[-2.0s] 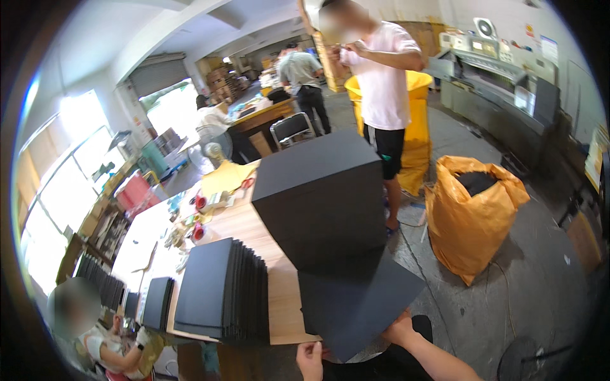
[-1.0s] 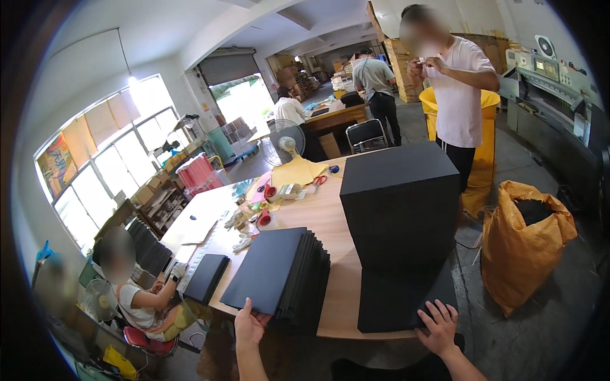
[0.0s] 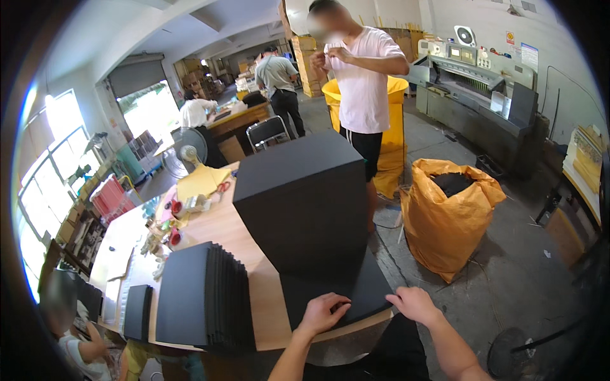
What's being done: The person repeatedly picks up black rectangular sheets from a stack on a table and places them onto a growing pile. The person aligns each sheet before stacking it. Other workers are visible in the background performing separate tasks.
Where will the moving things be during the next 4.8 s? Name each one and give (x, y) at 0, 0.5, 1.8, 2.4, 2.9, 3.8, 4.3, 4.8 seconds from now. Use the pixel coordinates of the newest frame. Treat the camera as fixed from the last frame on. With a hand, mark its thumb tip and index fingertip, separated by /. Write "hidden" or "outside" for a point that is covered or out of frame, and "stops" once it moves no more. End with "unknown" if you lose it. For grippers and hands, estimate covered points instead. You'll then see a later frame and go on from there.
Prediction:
black sheet bundle: (335, 293) (333, 294) (331, 293) (331, 292) (333, 293) (334, 292) (338, 286) (354, 301)
left hand: (348, 306)/(348, 301) (355, 319)/(350, 300) (352, 316)/(347, 297) (342, 301)/(346, 290) (353, 317)/(348, 295) (352, 314)/(350, 294) (356, 322)/(368, 304) (321, 350)/(323, 342)
right hand: (388, 296)/(399, 300) (376, 274)/(383, 286) (374, 271)/(379, 284) (372, 275)/(380, 289) (374, 274)/(380, 286) (379, 273)/(384, 288) (362, 325)/(359, 310) (362, 323)/(363, 310)

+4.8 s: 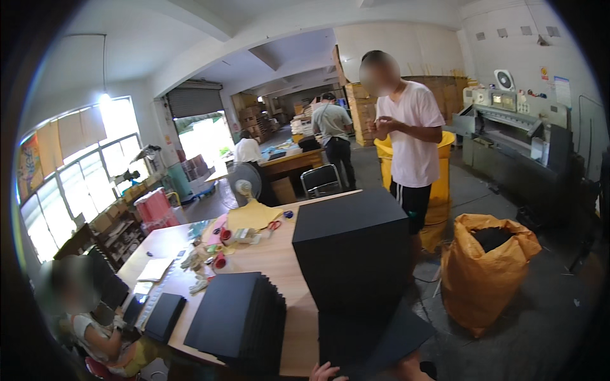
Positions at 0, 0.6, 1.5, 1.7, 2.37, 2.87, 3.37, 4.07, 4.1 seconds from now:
black sheet bundle: (379, 343) (351, 350) (222, 305) stops
left hand: outside/(343, 375) (315, 379)/(318, 370) (205, 333)/(217, 336) (209, 350)/(221, 363) (373, 345)/(373, 342) (379, 356)/(377, 339) (377, 346)/(376, 333) stops
right hand: (382, 365)/(386, 353) (381, 365)/(383, 354) (387, 362)/(390, 347) (415, 347)/(419, 341) (406, 333)/(418, 341) (401, 319)/(407, 330) stops

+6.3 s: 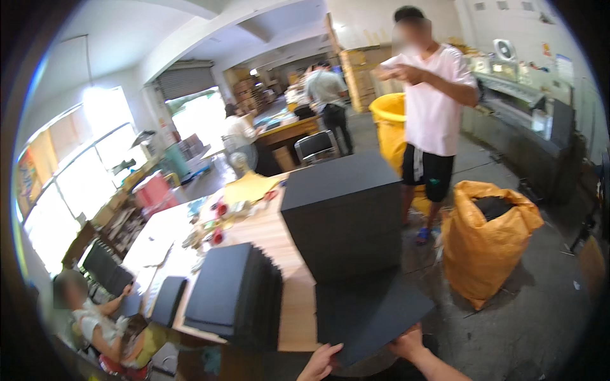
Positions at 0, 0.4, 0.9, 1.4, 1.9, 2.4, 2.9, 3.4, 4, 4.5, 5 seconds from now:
black sheet bundle: (374, 316) (270, 319) (217, 287) stops
left hand: (328, 348)/(333, 348) (248, 358)/(246, 357) (205, 322)/(209, 319) (215, 344)/(230, 352) (311, 328)/(313, 321) (301, 327)/(308, 318) (372, 321)/(374, 318) (375, 327)/(374, 314) (371, 319)/(373, 306) (372, 320)/(372, 304) (373, 326)/(375, 309)
right hand: (382, 342)/(382, 329) (382, 338)/(382, 323) (380, 338)/(383, 322) (413, 317)/(418, 306) (410, 308)/(408, 302) (415, 308)/(410, 303) (406, 318)/(418, 326) (396, 295)/(402, 309) stops

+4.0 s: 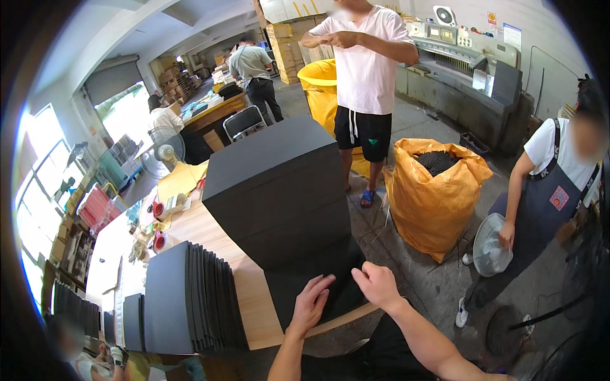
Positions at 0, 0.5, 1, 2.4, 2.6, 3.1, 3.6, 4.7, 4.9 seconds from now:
black sheet bundle: (316, 288) (316, 286) (317, 285) (335, 295) (333, 294) (149, 294) (160, 293) stops
left hand: (336, 296)/(334, 282) (337, 297)/(332, 280) (340, 303)/(337, 285) (307, 346)/(302, 341) (307, 333)/(308, 329) (163, 346)/(161, 334) (154, 333)/(171, 339) (342, 312)/(332, 292) (337, 310)/(330, 294)
right hand: (355, 267)/(366, 280) (357, 269)/(366, 282) (359, 269)/(367, 283) (353, 317)/(351, 305) (355, 317)/(352, 303) (351, 311)/(346, 299) (363, 309)/(362, 293) (357, 265)/(367, 278) (357, 266)/(367, 278)

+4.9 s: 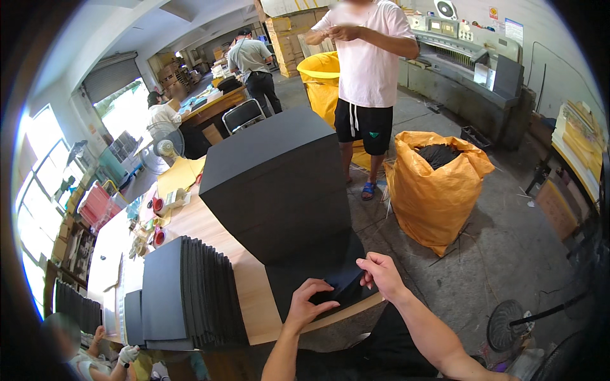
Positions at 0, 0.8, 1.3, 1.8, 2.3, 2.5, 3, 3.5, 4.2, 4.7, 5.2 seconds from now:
black sheet bundle: (317, 277) (318, 279) (318, 280) (320, 280) (323, 278) (321, 279) (336, 290) (145, 298) (163, 295) stops
left hand: (339, 305)/(331, 288) (337, 295)/(331, 278) (340, 302)/(336, 283) (341, 304)/(335, 286) (333, 310)/(348, 294) (284, 324)/(286, 312) (307, 329)/(308, 323) (165, 350)/(161, 337) (193, 346)/(216, 359) (335, 291)/(334, 287) (344, 305)/(336, 285)
right hand: (358, 260)/(368, 272) (358, 262)/(367, 275) (361, 260)/(367, 274) (361, 261)/(367, 273) (350, 316)/(347, 300) (348, 315)/(346, 301) (354, 309)/(350, 296) (353, 306)/(348, 293) (380, 285)/(386, 277) (369, 275)/(384, 280) (359, 263)/(369, 273)

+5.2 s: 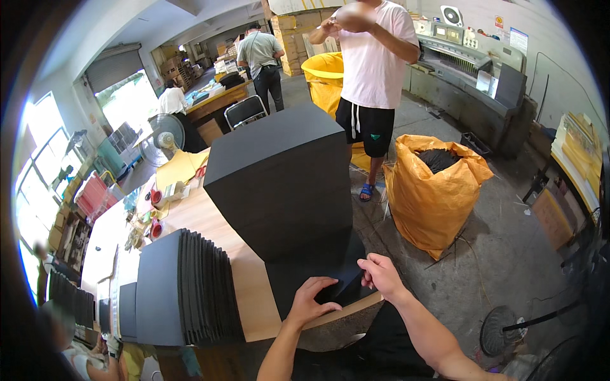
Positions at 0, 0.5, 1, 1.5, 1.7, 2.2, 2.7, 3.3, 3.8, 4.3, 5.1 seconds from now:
black sheet bundle: (318, 276) (317, 278) (318, 278) (319, 279) (319, 280) (320, 279) (323, 276) (340, 281) (233, 300) (156, 285) (156, 283)
left hand: (343, 303)/(335, 283) (337, 293)/(332, 277) (336, 293)/(333, 278) (341, 301)/(335, 279) (333, 291)/(332, 275) (338, 301)/(334, 280) (313, 310)/(321, 294) (306, 325)/(309, 323) (222, 361)/(217, 352) (155, 318)/(162, 313) (331, 293)/(330, 290)
right hand: (359, 261)/(368, 272) (357, 263)/(366, 274) (358, 263)/(368, 275) (361, 260)/(367, 274) (357, 264)/(365, 276) (366, 270)/(375, 278) (348, 314)/(341, 296) (355, 306)/(352, 290) (357, 304)/(351, 292) (351, 305)/(346, 289) (378, 284)/(389, 287)

